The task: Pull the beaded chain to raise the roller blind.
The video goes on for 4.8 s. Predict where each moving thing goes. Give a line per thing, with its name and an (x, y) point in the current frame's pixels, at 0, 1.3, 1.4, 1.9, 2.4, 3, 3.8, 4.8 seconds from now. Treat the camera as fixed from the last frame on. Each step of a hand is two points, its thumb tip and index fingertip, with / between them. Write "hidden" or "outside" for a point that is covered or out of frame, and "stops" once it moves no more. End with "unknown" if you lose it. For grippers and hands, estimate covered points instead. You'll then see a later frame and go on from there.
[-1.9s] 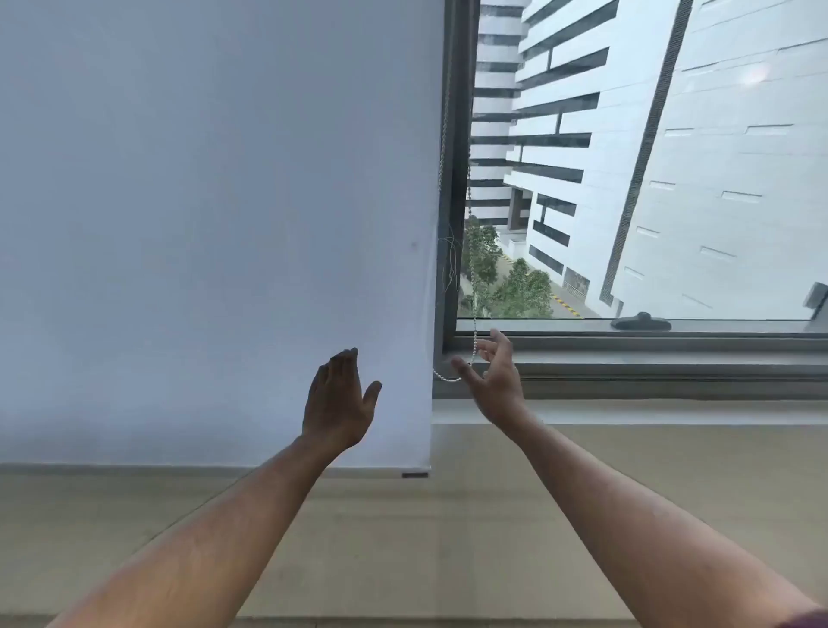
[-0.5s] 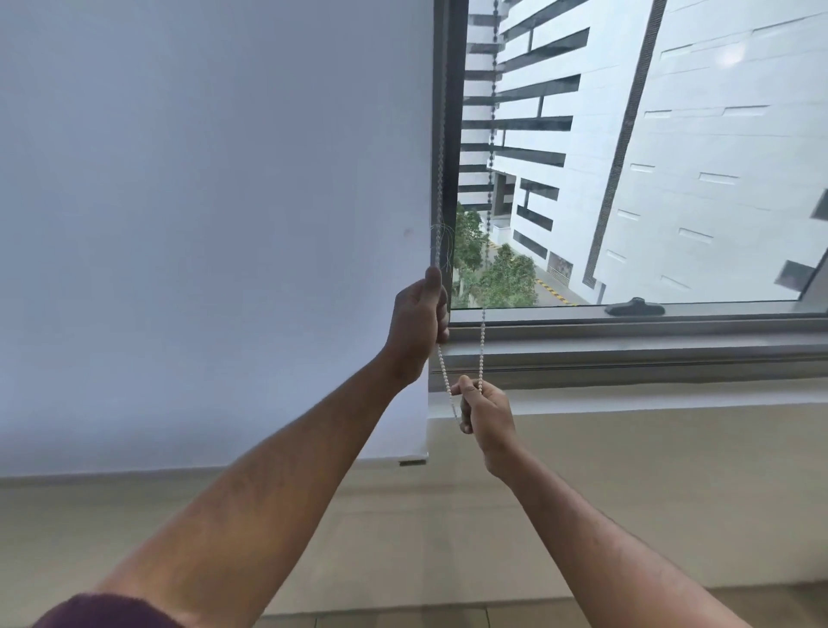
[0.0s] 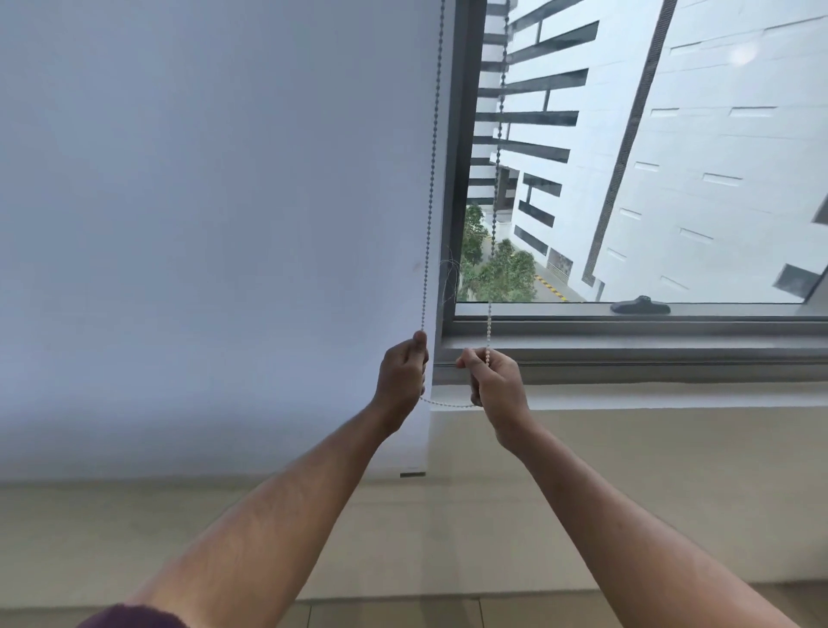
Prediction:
white beaded chain loop: (492, 285) (484, 135) (479, 134) (485, 101) (479, 83) (421, 158) (424, 165) (453, 131)
white roller blind: (215, 240) (199, 180) (197, 179) (190, 157) (186, 135) (190, 139) (182, 127) (184, 93)
left hand: (419, 330)/(422, 366) (433, 245)/(430, 241) (441, 218)/(433, 210) (509, 137)/(509, 117) (487, 105)/(499, 115) (446, 206)/(457, 222) (419, 307)/(425, 322) (452, 145)/(461, 192)
right hand: (467, 351)/(460, 367) (480, 157)/(464, 171) (477, 165)/(461, 176) (468, 205)/(453, 189) (470, 245)/(458, 263) (473, 234)/(454, 227) (451, 157)/(435, 172) (451, 280)/(443, 294)

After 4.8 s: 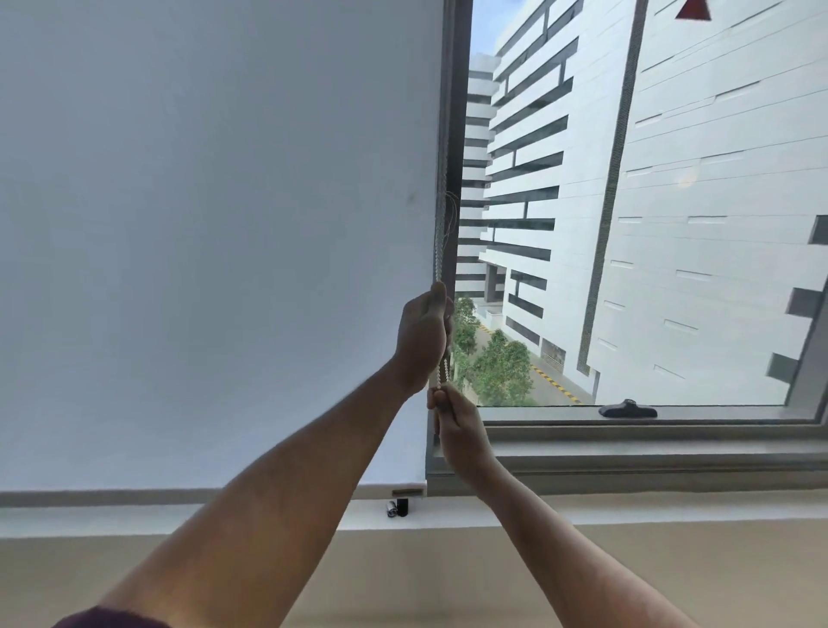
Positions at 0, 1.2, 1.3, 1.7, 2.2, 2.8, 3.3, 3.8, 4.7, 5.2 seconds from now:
white beaded chain loop: (439, 265) (445, 235) (444, 241) (453, 270) (436, 250) (448, 282) (434, 256) (417, 288) (417, 267) (449, 275)
white roller blind: (217, 249) (191, 233) (188, 231) (182, 218) (199, 206) (208, 190) (210, 183) (183, 174) (165, 161) (129, 103)
left hand: (437, 285)/(445, 325) (431, 363)/(437, 394) (433, 369)/(438, 399) (416, 344)/(434, 360) (432, 271)/(455, 278) (445, 338)/(452, 356) (423, 377)/(432, 391) (407, 360)/(423, 337) (411, 294)/(422, 308) (437, 311)/(455, 327)
right hand: (440, 395)/(432, 410) (440, 262)/(418, 263) (442, 269)/(426, 275) (452, 299)/(441, 313) (438, 365)/(427, 373) (460, 383)/(443, 374) (436, 278)/(415, 276) (418, 335)/(404, 335) (427, 333)/(411, 323) (454, 197)/(429, 197)

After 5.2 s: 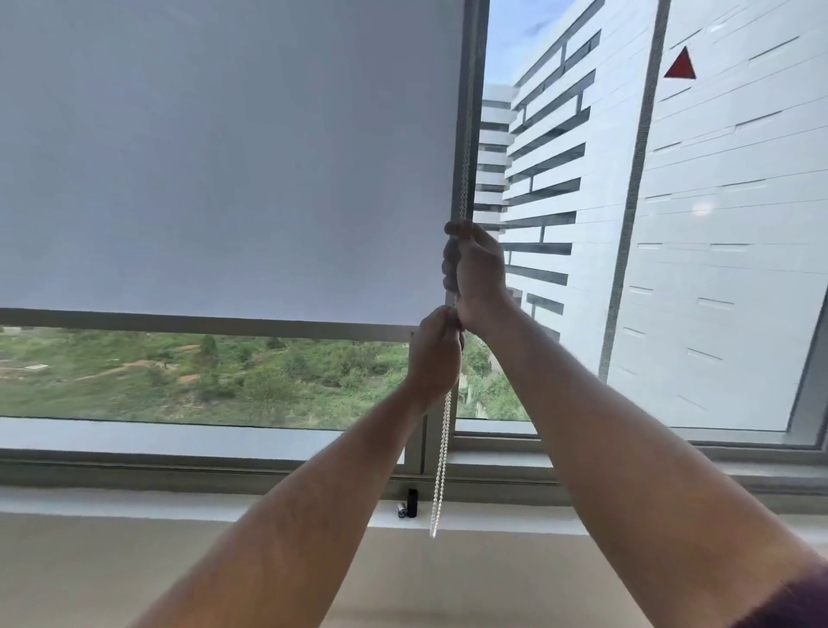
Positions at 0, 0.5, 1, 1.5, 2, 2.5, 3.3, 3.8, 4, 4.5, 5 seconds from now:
white beaded chain loop: (457, 295) (449, 278) (467, 227) (474, 251) (467, 253) (468, 238) (474, 221) (456, 238) (477, 230) (483, 228) (473, 226)
white roller blind: (226, 166) (217, 123) (189, 96) (181, 60) (185, 56) (185, 52) (168, 9) outside outside outside outside
left hand: (447, 325)/(461, 338) (467, 383)/(480, 400) (466, 258)/(476, 247) (456, 320)/(493, 289) (453, 335)/(477, 305) (451, 375)/(490, 356) (462, 252)/(485, 239) (443, 327)/(467, 317) (462, 337)/(487, 330) (459, 374)/(485, 374) (440, 300)/(455, 299)
right hand: (463, 233)/(442, 233) (478, 306)/(465, 313) (463, 341)/(452, 355) (465, 361)/(450, 376) (487, 293)/(471, 253) (468, 261)/(446, 264) (469, 347)/(455, 358) (476, 329)/(459, 316) (478, 244)/(448, 250) (478, 266)/(459, 265) (464, 311)/(445, 311)

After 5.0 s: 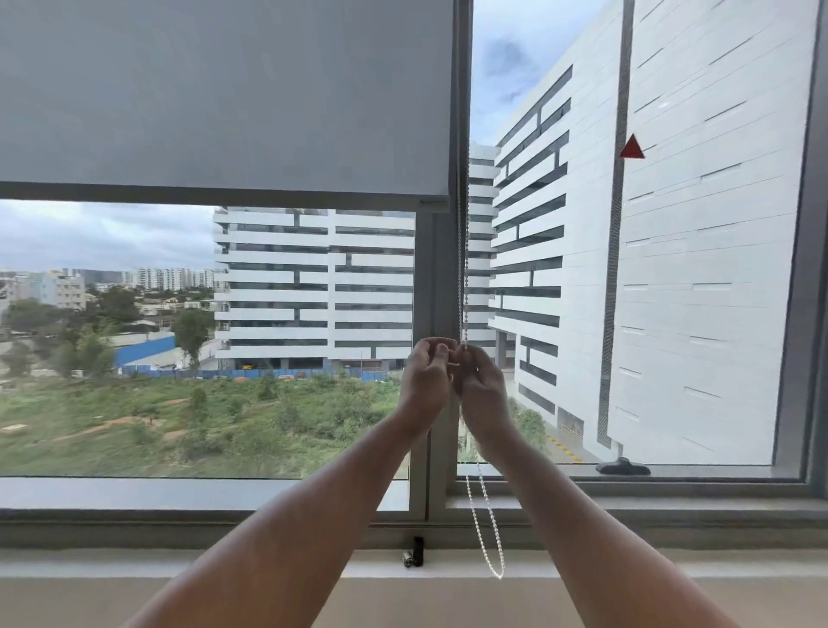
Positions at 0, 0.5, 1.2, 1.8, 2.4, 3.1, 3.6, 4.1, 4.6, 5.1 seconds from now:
white beaded chain loop: (466, 291) (467, 278) (467, 290) (475, 311) (461, 254) (463, 257) (465, 268) (456, 269) (469, 203) (473, 181)
white roller blind: (225, 102) (241, 97) (237, 89) (222, 69) (213, 29) outside outside outside outside outside
left hand: (441, 352)/(453, 351) (458, 313)/(483, 306) (459, 358)/(481, 349) (460, 386)/(478, 390) (447, 272)/(457, 265) (454, 304)/(477, 295) (455, 348)/(474, 343) (444, 372)/(466, 372) (454, 221)/(466, 209) (459, 231)/(491, 212)
right hand: (462, 362)/(447, 362) (456, 401)/(446, 412) (469, 286)/(451, 284) (478, 238)/(455, 232) (465, 300)/(449, 313) (492, 333)/(466, 331) (467, 207)/(453, 210) (468, 223)/(446, 220) (474, 253)/(457, 258) (462, 306)/(445, 308)

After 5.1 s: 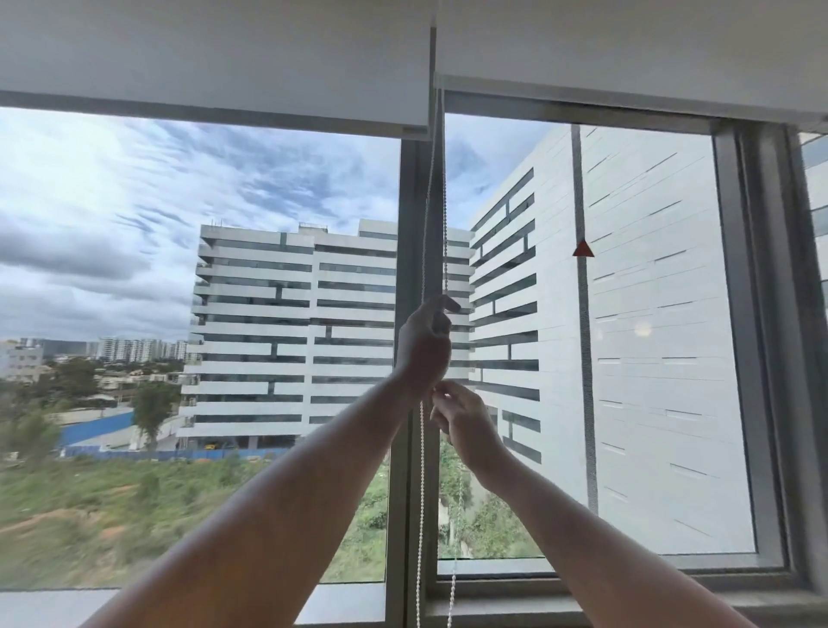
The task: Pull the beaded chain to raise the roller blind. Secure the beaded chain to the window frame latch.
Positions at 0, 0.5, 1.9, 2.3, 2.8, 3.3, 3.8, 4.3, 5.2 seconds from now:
white beaded chain loop: (445, 287) (451, 300) (444, 280) (441, 283) (437, 284) (437, 281) (438, 282) (435, 272) (448, 444)
white roller blind: (216, 61) (202, 49) (216, 14) (213, 7) (207, 1) outside outside outside hidden
left hand: (434, 329)/(461, 314) (441, 352)/(462, 353) (440, 337)/(468, 307) (433, 355)/(458, 325) (428, 369)/(451, 340) (427, 379)/(454, 354) (430, 387)/(455, 362) (439, 384)/(449, 382) (441, 553)/(446, 556)
right hand: (438, 397)/(422, 399) (461, 280)/(445, 275) (448, 336)/(430, 329) (443, 353)/(426, 354) (435, 367)/(420, 366) (435, 380)/(421, 373) (437, 390)/(422, 383) (434, 406)/(415, 403) (438, 560)/(436, 559)

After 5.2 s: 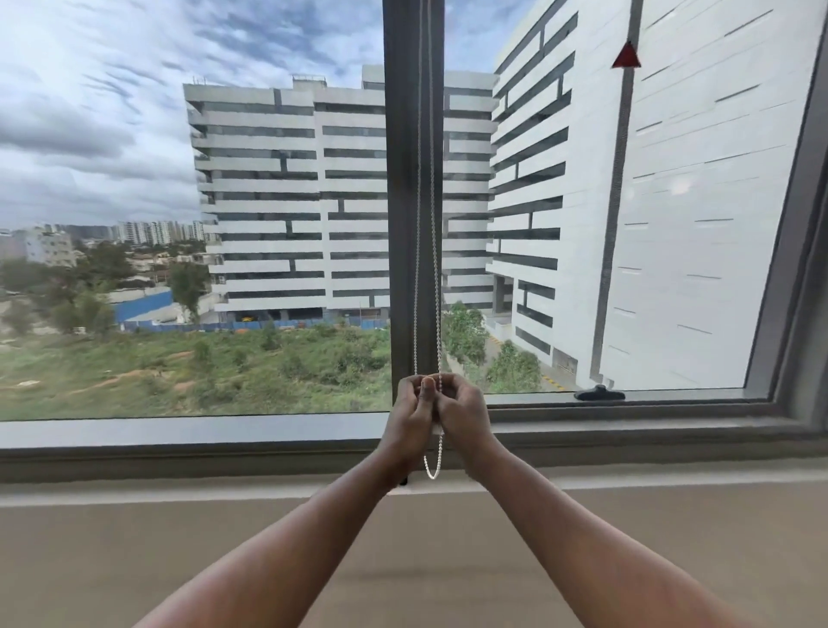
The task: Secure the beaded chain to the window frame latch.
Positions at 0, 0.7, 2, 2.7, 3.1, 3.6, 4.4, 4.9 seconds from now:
white beaded chain loop: (437, 285) (431, 330) (401, 337) (399, 341) (397, 339) (405, 338) (419, 337) (411, 340)
small black latch: (404, 480) (404, 480) (404, 480) (404, 470) (407, 459) (407, 459) (409, 449) (400, 451)
left hand: (428, 382)/(434, 385) (432, 467)/(440, 466) (391, 436)/(396, 428) (393, 439)/(394, 429) (393, 438)/(393, 431) (397, 435)/(396, 432) (402, 441)/(402, 437) (399, 443)/(398, 440)
right hand: (426, 388)/(424, 387) (431, 475)/(430, 470) (408, 474)/(412, 462) (403, 474)/(405, 466) (405, 465)/(407, 456) (405, 463)/(407, 452) (399, 449)/(414, 445) (394, 450)/(401, 443)

